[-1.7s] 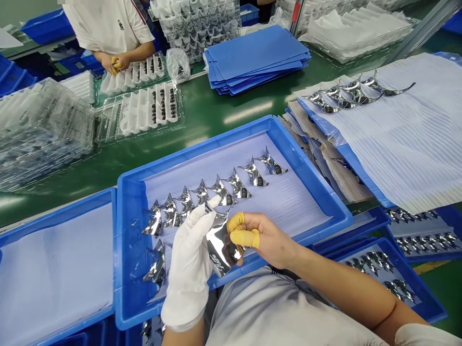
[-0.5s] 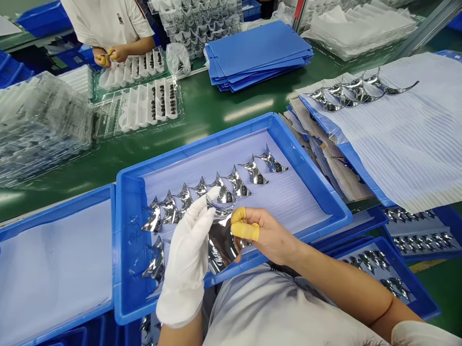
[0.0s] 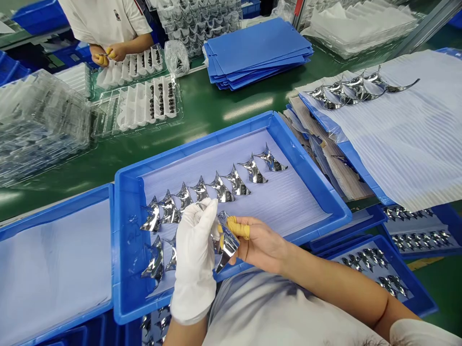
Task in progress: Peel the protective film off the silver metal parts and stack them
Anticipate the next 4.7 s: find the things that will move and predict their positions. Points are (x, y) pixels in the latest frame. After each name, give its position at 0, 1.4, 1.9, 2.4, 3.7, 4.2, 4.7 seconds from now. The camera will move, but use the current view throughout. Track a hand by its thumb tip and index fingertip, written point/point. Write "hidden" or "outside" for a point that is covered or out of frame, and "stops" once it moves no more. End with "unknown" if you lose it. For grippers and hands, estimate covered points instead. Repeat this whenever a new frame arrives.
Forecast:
curved silver metal part: (226, 240) (221, 248) (221, 239) (216, 238) (249, 205) (252, 207) (231, 222)
right hand: (227, 223)/(231, 235) (222, 255)/(231, 253) (230, 242)/(235, 245) (230, 249)/(231, 255) (259, 204)/(262, 211) (262, 218)/(262, 226) (235, 218)/(242, 223)

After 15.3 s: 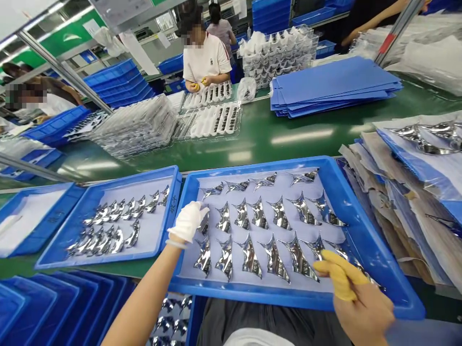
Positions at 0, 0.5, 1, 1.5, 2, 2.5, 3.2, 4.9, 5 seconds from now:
curved silver metal part: (204, 222) (212, 241) (220, 242) (226, 245) (228, 252) (232, 251) (244, 248) (235, 262) (236, 262)
left hand: (208, 204)/(205, 202) (198, 218)/(204, 216) (214, 238)/(222, 223) (220, 239)/(223, 220) (221, 243)/(226, 233) (224, 245)/(228, 229) (250, 263)/(241, 214) (239, 228)/(255, 242) (239, 226)/(261, 251)
right hand: (334, 268)/(327, 257) (233, 236)/(227, 236) (224, 252)/(228, 252) (237, 265)/(234, 273) (241, 276)/(239, 283) (249, 274)/(239, 276) (253, 254)/(256, 260) (236, 266)/(242, 272) (236, 266)/(241, 271)

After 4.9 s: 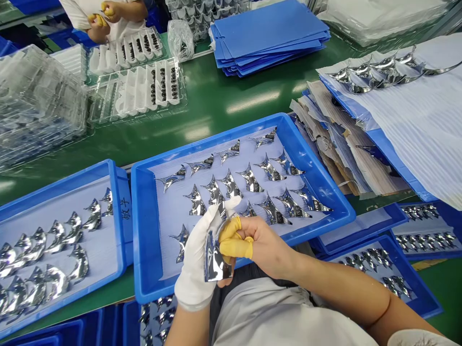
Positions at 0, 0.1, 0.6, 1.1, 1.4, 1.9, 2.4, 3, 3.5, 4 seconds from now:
curved silver metal part: (217, 248) (218, 248) (218, 241) (220, 239) (211, 238) (218, 240) (161, 206) (163, 207) (167, 208) (167, 208)
curved silver metal part: (196, 201) (196, 201) (196, 201) (196, 201) (196, 201) (196, 201) (196, 201) (197, 204) (214, 232) (213, 233)
left hand: (213, 207)/(234, 215) (212, 206)/(243, 221) (204, 240)/(195, 221) (208, 240)/(195, 221) (194, 226)/(189, 206) (204, 210)/(211, 201) (159, 189)/(155, 194) (198, 189)/(192, 191) (197, 204)/(201, 198) (209, 228)/(199, 198)
right hand: (218, 251)/(227, 252) (219, 251)/(226, 252) (226, 238)/(230, 245) (228, 238)/(228, 244) (228, 248)/(223, 255) (225, 230)/(232, 238) (234, 227)/(228, 222) (232, 228)/(225, 226) (221, 220)/(221, 232) (222, 239)/(223, 249)

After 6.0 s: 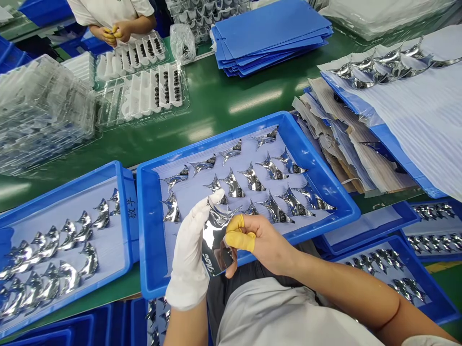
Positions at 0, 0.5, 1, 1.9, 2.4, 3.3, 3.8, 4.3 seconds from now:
curved silver metal part: (217, 242) (218, 246) (213, 240) (219, 243) (226, 240) (188, 200) (188, 198) (188, 196)
curved silver metal part: (215, 186) (215, 186) (215, 186) (215, 186) (215, 186) (215, 186) (215, 185) (222, 226)
left hand: (205, 209)/(213, 195) (217, 209)/(229, 205) (194, 224)/(196, 206) (200, 216)/(203, 207) (207, 201)/(211, 205) (187, 180)/(181, 183) (213, 174)/(211, 175) (201, 211)/(207, 201)
right hand: (223, 239)/(233, 245) (217, 247)/(226, 248) (222, 240)/(232, 249) (227, 238)/(233, 249) (225, 220)/(227, 231) (232, 223)/(230, 226) (238, 217)/(234, 219) (227, 226)/(231, 233)

